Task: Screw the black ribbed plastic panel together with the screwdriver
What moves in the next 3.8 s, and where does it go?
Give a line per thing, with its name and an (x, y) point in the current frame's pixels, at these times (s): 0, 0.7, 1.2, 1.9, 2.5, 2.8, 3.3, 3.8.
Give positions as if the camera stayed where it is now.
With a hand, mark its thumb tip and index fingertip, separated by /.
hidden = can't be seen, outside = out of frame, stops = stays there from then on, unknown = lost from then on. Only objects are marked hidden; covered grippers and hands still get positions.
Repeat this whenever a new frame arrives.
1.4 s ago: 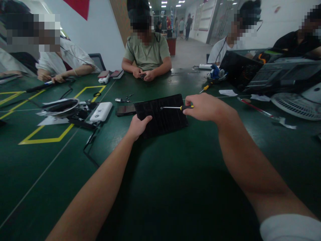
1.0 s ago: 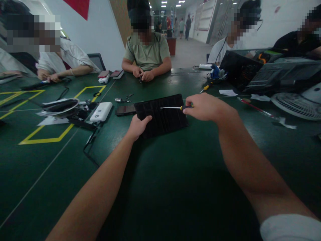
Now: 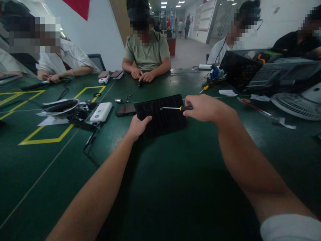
yellow and black screwdriver: (181, 108) (181, 109) (181, 109) (180, 111) (181, 116) (180, 117) (188, 102) (185, 106)
right hand: (185, 113)/(186, 109) (184, 111)/(185, 112) (183, 110)/(185, 112) (183, 111)/(183, 110) (183, 119)/(183, 117) (183, 120)/(183, 117) (192, 103)/(192, 102) (189, 107)/(187, 102)

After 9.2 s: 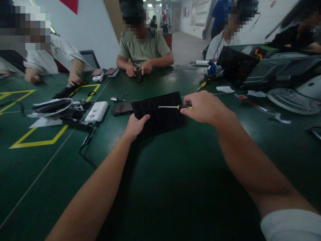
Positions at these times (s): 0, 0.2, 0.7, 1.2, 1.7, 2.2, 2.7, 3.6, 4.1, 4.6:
right hand: (183, 109)/(185, 109) (182, 108)/(184, 109) (182, 111)/(183, 108) (186, 106)/(186, 102) (183, 108)/(184, 105) stops

